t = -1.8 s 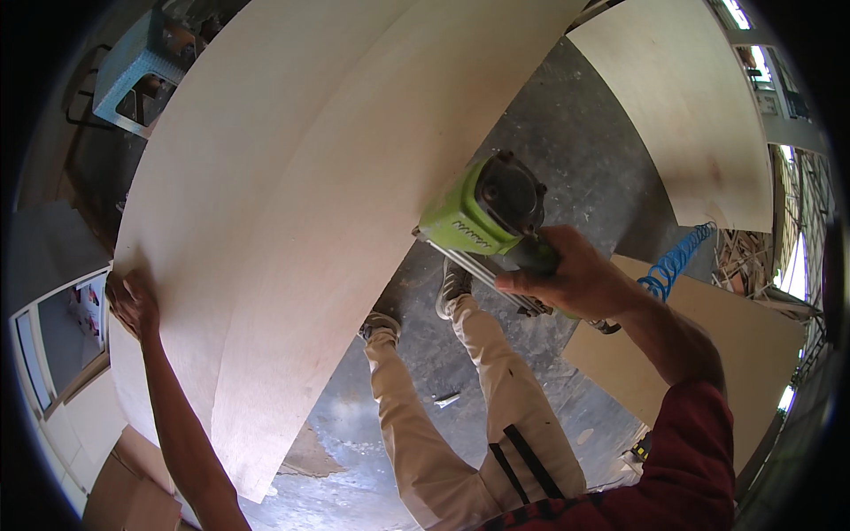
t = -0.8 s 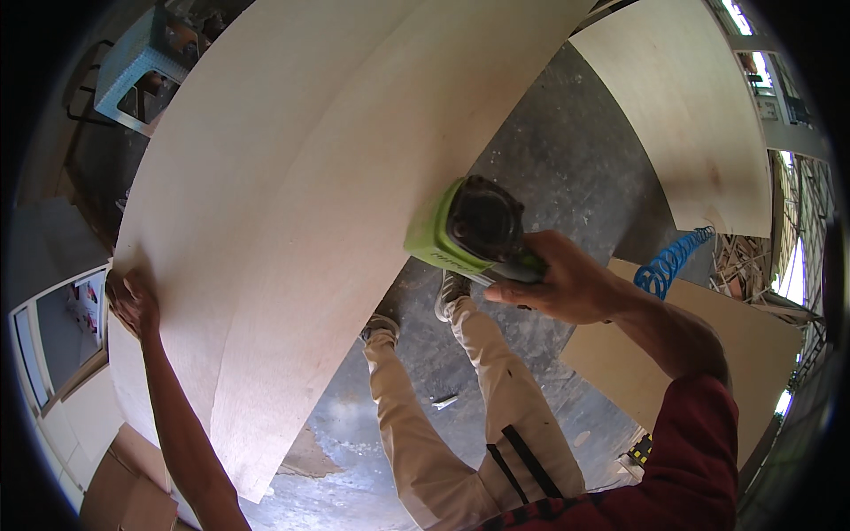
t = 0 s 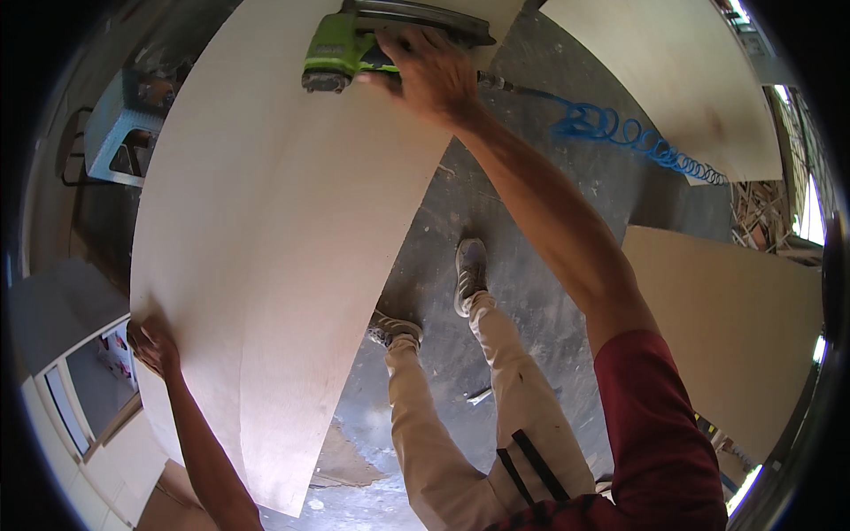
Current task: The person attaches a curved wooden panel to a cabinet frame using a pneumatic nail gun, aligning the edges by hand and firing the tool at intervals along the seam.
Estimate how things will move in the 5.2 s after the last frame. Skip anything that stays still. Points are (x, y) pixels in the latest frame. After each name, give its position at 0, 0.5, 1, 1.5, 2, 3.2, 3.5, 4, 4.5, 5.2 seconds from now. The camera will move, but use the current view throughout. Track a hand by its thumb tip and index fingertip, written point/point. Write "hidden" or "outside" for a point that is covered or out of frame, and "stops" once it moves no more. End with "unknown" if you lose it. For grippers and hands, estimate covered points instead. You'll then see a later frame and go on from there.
large pale plywood panel: (286, 166) (272, 184) (279, 234) (276, 224) (242, 242) (234, 315) (232, 309) (241, 290) (240, 304) (254, 220)
left hand: (143, 320)/(138, 320) (145, 321)/(134, 317) (302, 390)/(244, 363) (309, 392)/(273, 373) (329, 383)/(292, 363) (292, 492)/(271, 495) (291, 489)/(271, 491) (291, 489)/(272, 491) (290, 491)/(275, 489) (330, 376)/(293, 363)
right hand: (361, 84)/(379, 38) (281, 268)/(290, 192) (274, 235)/(274, 170) (276, 233)/(266, 180) (320, 293)/(291, 253) (352, 315)/(303, 280) (352, 319)/(304, 280) (351, 297)/(310, 283) (336, 338)/(306, 338) (329, 350)/(304, 347)

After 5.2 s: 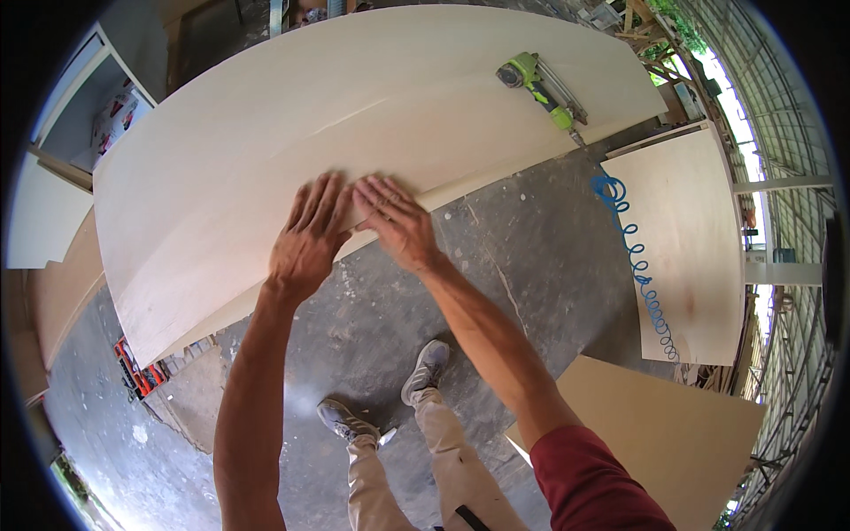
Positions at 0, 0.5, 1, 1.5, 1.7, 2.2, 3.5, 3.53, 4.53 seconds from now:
green pneumatic nail gun: (541, 90) (541, 90) (538, 107) (556, 191) (541, 179) (521, 182) (511, 187) (512, 187) (487, 197)
left hand: (344, 237)/(345, 187) (324, 249)/(327, 197) (329, 252)/(334, 199) (332, 248)/(336, 196) (332, 248)/(334, 197) (339, 246)/(337, 195) unknown
right hand: (357, 222)/(353, 194) (480, 136)/(492, 117) (538, 129)/(552, 123) (548, 227)/(534, 210) (535, 219)/(517, 202) (518, 219)/(500, 204) (508, 226)/(493, 206) (507, 226)/(494, 206) (487, 242)/(470, 221)

